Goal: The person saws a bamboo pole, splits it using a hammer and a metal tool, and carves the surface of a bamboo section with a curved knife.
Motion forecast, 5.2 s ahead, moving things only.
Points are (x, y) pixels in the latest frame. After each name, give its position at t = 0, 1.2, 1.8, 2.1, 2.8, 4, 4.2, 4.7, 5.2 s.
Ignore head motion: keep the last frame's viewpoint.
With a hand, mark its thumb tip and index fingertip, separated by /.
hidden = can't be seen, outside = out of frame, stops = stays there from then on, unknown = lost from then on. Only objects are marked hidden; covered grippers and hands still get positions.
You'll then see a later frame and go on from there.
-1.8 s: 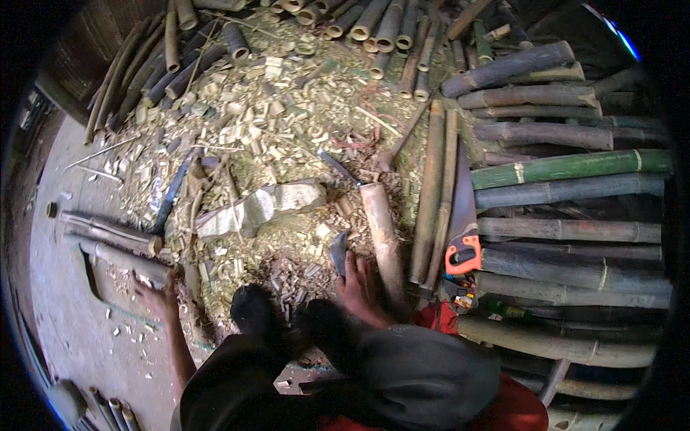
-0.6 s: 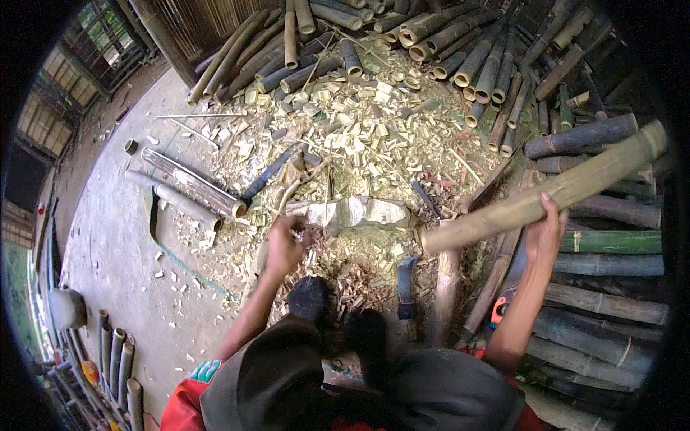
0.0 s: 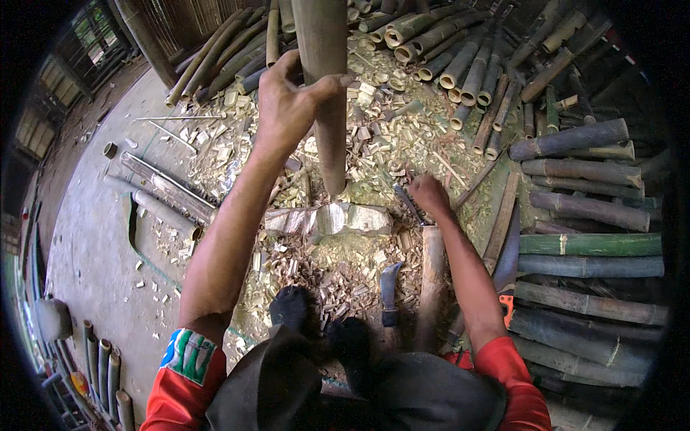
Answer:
bamboo section with a pale shaved end: (327, 92) (404, 210) (530, 318) (397, 387) (435, 418) (397, 364) (361, 380) outside (370, 64)
metal chisel: (408, 203) (618, 344) hidden hidden hidden hidden hidden hidden hidden
wooden club mallet: (431, 282) (431, 282) (431, 282) (431, 282) (431, 282) hidden hidden (445, 284) (445, 284)
left hand: (338, 81)/(314, 60) (485, 71)/outside (505, 351)/(629, 205) unknown
right hand: (404, 181)/(408, 181) (587, 317)/(592, 292) unknown

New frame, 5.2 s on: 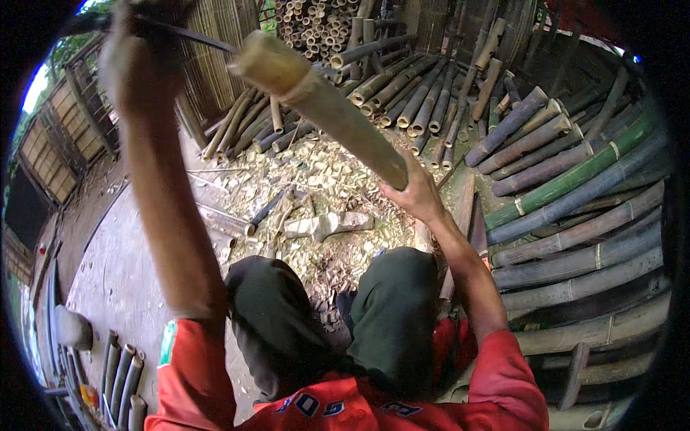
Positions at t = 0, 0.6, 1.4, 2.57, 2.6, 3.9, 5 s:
bamboo section with a pale shaved end: (329, 111) (354, 242) (340, 271) stops
metal chisel: (151, 26) (188, 170) (239, 171) (306, 240) (307, 239) (321, 173) (331, 171)
wooden club mallet: (424, 239) (424, 239) (424, 239) (424, 239) (424, 239) (426, 211) (384, 169)
left hand: (161, 15)/outside (187, 145)/(194, 153) (246, 158)/(254, 166) (313, 245)/(306, 256) (316, 245)/(311, 255) (329, 155)/(330, 162) (347, 161)/(344, 175)
right hand: (389, 187)/(399, 149) (350, 235)/(369, 227) (337, 295)/(356, 277) (344, 258)/(356, 264) (343, 256)/(354, 262) (423, 225)/(427, 222) (384, 189)/(388, 190)

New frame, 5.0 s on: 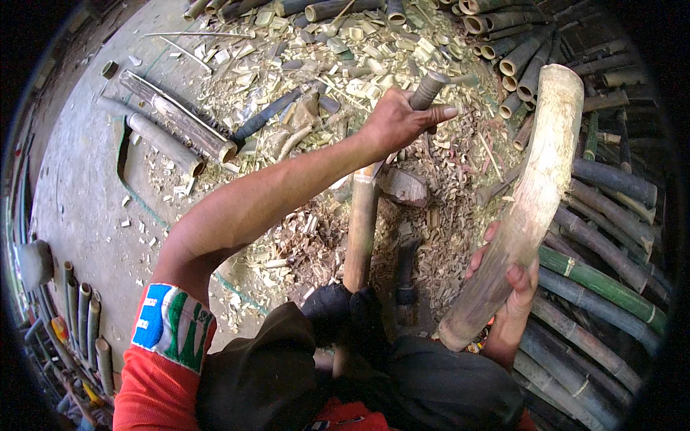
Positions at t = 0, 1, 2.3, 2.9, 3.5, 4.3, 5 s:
metal chisel: (412, 110) (379, 101) (375, 96) (382, 97) (374, 99) (390, 77) (433, 142)
wooden club mallet: (528, 210) (514, 45) (489, 85) (520, 63) (551, 77) (594, 209) (530, 227)
left hand: (455, 115)/(431, 129) (419, 95)/(398, 119) (408, 95)/(394, 119) (410, 99)/(394, 121) (406, 95)/(391, 118) (436, 50)/(412, 63) (475, 152)/(448, 150)
right hand: (515, 266)/(498, 222) (539, 111)/(528, 36) (533, 115)/(534, 73) (535, 107)/(535, 58) (536, 103)/(548, 56) (553, 253)/(555, 211) (498, 272)/(505, 242)

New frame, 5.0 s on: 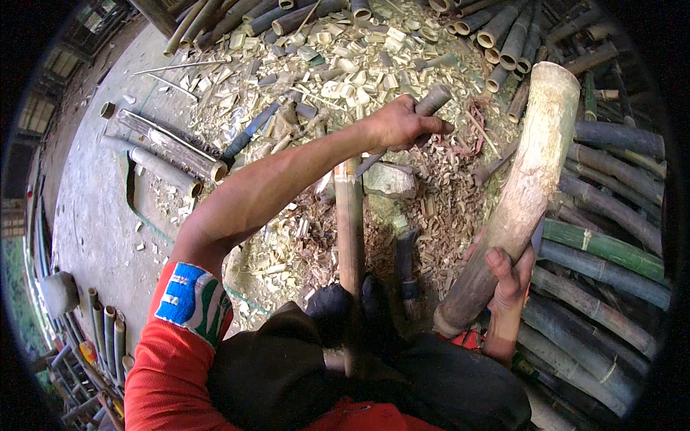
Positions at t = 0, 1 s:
metal chisel: (403, 127) (385, 117)
wooden club mallet: (523, 199) (552, 101)
left hand: (449, 129)/(421, 133) (418, 123)/(420, 126)
right hand: (489, 254)/(498, 221) (543, 138)/(561, 103)

